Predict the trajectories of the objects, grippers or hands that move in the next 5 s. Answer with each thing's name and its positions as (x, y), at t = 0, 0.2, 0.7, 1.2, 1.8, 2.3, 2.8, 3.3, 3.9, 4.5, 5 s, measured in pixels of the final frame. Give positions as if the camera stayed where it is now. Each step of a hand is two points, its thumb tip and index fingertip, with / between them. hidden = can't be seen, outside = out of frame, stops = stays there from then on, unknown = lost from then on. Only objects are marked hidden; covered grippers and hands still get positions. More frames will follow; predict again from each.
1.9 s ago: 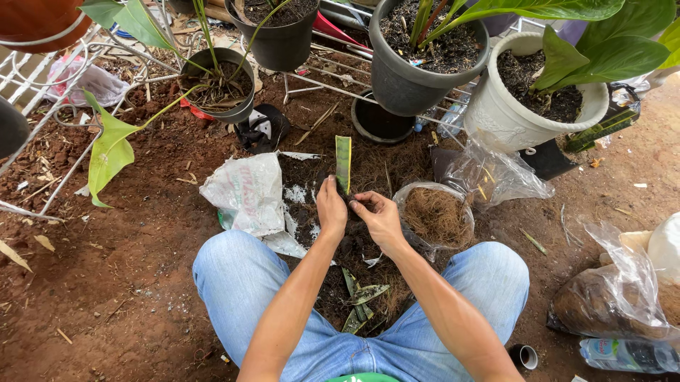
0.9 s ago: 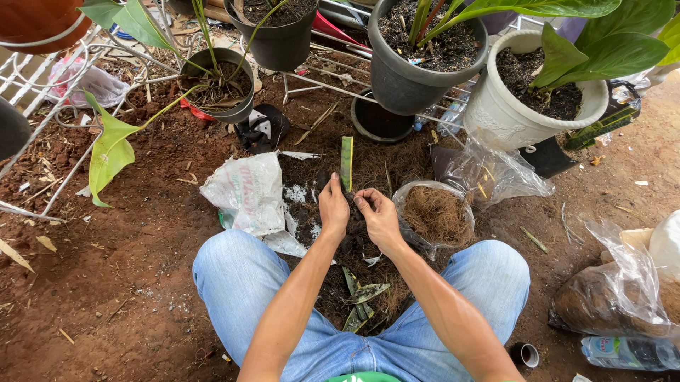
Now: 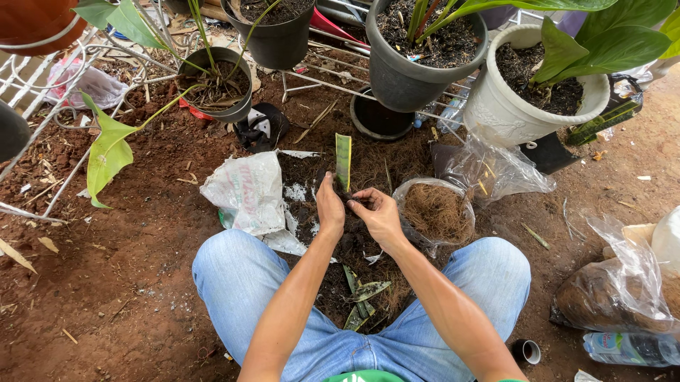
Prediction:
left hand: (325, 174)/(341, 177) (331, 175)/(341, 181) (328, 170)/(349, 178) (323, 175)/(342, 177) (327, 180)/(343, 181) (328, 179)/(345, 182) (331, 181)/(345, 183) stops
right hand: (350, 204)/(353, 199) (349, 207)/(351, 202) (353, 201)/(354, 198) (361, 195)/(360, 195) (351, 206)/(359, 210) (356, 198)/(365, 209) (351, 203)/(362, 209) (354, 201)/(359, 203) (360, 194)/(366, 201) (355, 195)/(353, 189) (350, 200)/(355, 191)

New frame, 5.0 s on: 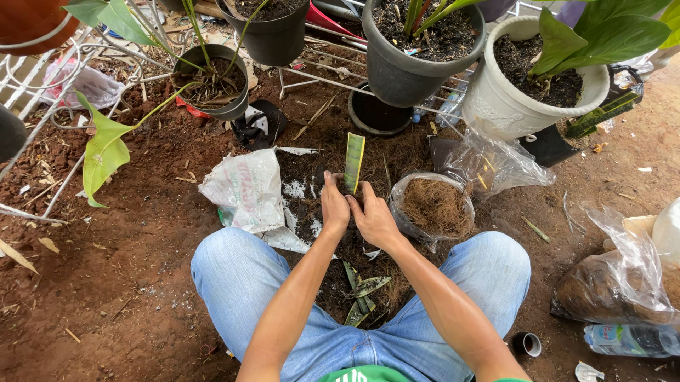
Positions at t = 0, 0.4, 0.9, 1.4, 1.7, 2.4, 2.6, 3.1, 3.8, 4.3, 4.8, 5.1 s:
yellow-edged snake plant cutting with soil ball: (353, 168) (356, 166) (345, 165) (338, 163) (346, 166) (361, 170) (355, 167) (364, 171) (372, 173) (381, 178) (379, 180) (399, 170)
left hand: (326, 173)/(348, 179) (328, 171)/(347, 177) (324, 170)/(341, 176) (322, 169)/(338, 173) (325, 171)/(339, 175) (339, 174)/(352, 185) (334, 173)/(348, 181) (339, 175)/(349, 185) (344, 176)/(356, 191) (344, 179)/(366, 189) (344, 188)/(347, 176) (335, 184)/(345, 176)
right hand: (348, 196)/(354, 187) (355, 194)/(357, 191) (348, 206)/(357, 181) (349, 201)/(348, 192) (349, 200)/(352, 196) (354, 195)/(362, 186) (351, 193)/(360, 182) (356, 195)/(349, 198) (361, 193)/(354, 209) (356, 187)/(353, 176) (351, 193)/(349, 181) (371, 179)/(371, 174)

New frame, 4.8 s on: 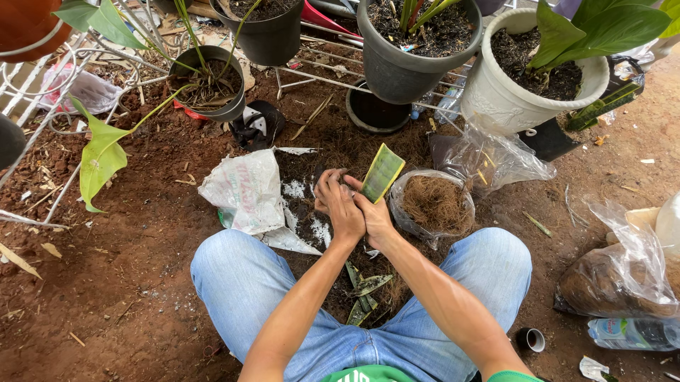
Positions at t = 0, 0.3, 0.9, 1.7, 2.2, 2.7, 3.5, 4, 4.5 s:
yellow-edged snake plant cutting with soil ball: (378, 178) (398, 168) (371, 163) (379, 156) (384, 155) (381, 156) (391, 162) (394, 162) (399, 160)
left hand: (343, 187)/(346, 175) (334, 183)/(344, 175) (338, 177)/(344, 177) (357, 180)/(361, 184) (361, 181)/(367, 179) (356, 181)/(359, 180) (364, 188)/(361, 183) (363, 188)/(357, 183) (368, 189)/(363, 186)
right hand: (350, 192)/(348, 180) (371, 177)/(370, 172) (361, 190)/(361, 172) (370, 174)/(374, 162) (368, 174)/(378, 162) (366, 177)/(375, 162) (366, 183)/(367, 172) (367, 182)/(369, 168) (371, 178)/(370, 177)

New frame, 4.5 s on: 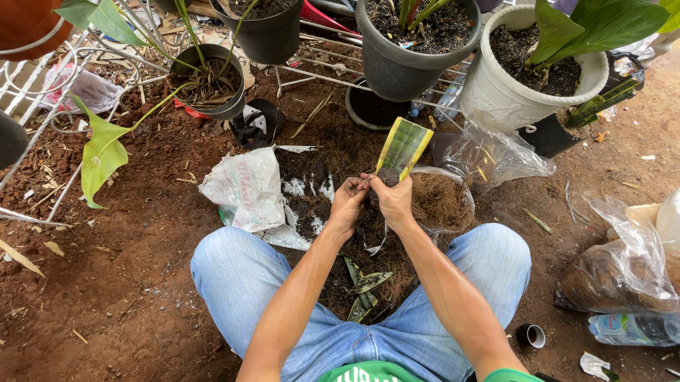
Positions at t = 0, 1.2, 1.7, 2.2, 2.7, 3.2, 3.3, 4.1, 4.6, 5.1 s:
yellow-edged snake plant cutting with soil ball: (398, 157) (387, 160) (383, 161) (382, 163) (354, 174) (337, 177) (338, 176) (338, 168) stops
left hand: (368, 186)/(363, 184) (358, 183)/(365, 189) (352, 184)/(364, 189) (353, 185)/(362, 191) (334, 179)/(348, 173) (318, 184)/(338, 180) (319, 181)/(338, 177) (314, 172)/(343, 171) (317, 168)/(346, 173) (314, 164)/(353, 177)
right hand: (371, 175)/(370, 174) (369, 172)/(369, 175) (368, 173)/(365, 165) (369, 174)/(363, 175) (355, 187)/(355, 185) (347, 185)/(357, 174) (347, 186)/(356, 173) (340, 198)/(340, 183) (339, 201)/(342, 181) (339, 202)/(348, 177)

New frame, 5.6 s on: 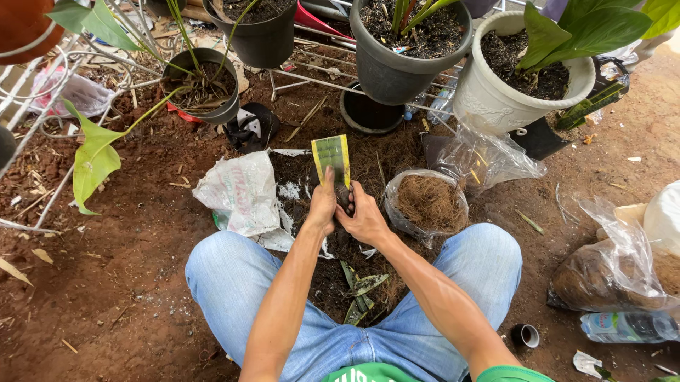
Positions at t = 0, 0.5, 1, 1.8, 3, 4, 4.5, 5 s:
yellow-edged snake plant cutting with soil ball: (333, 169) (328, 170) (329, 170) (328, 174) (334, 177) (327, 181) (331, 180) (328, 190)
left hand: (330, 169)/(349, 188) (338, 173)/(347, 184) (339, 174)/(347, 184) (336, 177)/(344, 186) (335, 186)/(345, 189) (330, 191)/(340, 200) (333, 192)/(343, 199) (328, 201)/(335, 208)
right hand: (333, 210)/(344, 191) (333, 212)/(345, 173) (336, 213)/(344, 178) (336, 214)/(348, 181) (336, 211)/(345, 185) (329, 223)/(337, 198) (331, 225)/(343, 200) (325, 234)/(339, 205)

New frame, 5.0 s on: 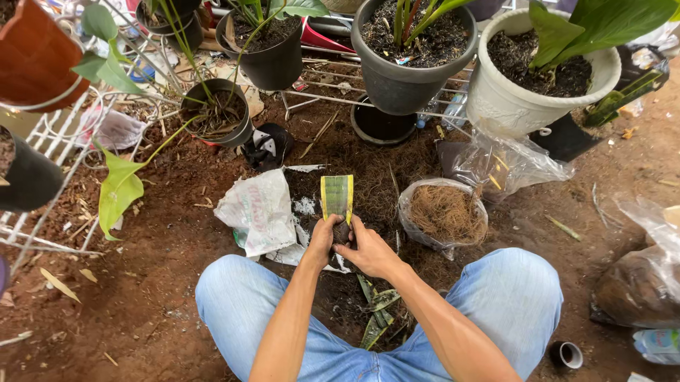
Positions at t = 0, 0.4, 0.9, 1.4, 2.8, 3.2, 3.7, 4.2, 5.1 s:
yellow-edged snake plant cutting with soil ball: (338, 205) (336, 206) (343, 197) (343, 196) (339, 195) stops
left hand: (339, 216)/(347, 223) (338, 217)/(346, 223) (346, 209)/(356, 213) (350, 201)/(360, 211) (340, 200)/(353, 205) (326, 193)/(347, 212) (322, 194)/(350, 202) (323, 192)/(352, 206) (322, 191)/(349, 210)
right hand: (335, 249)/(348, 220) (334, 251)/(347, 220) (344, 241)/(352, 206) (352, 243)/(356, 205) (350, 244)/(349, 198) (346, 245)/(338, 203) (344, 223)/(350, 199) (344, 222)/(349, 201) (341, 228)/(348, 204)

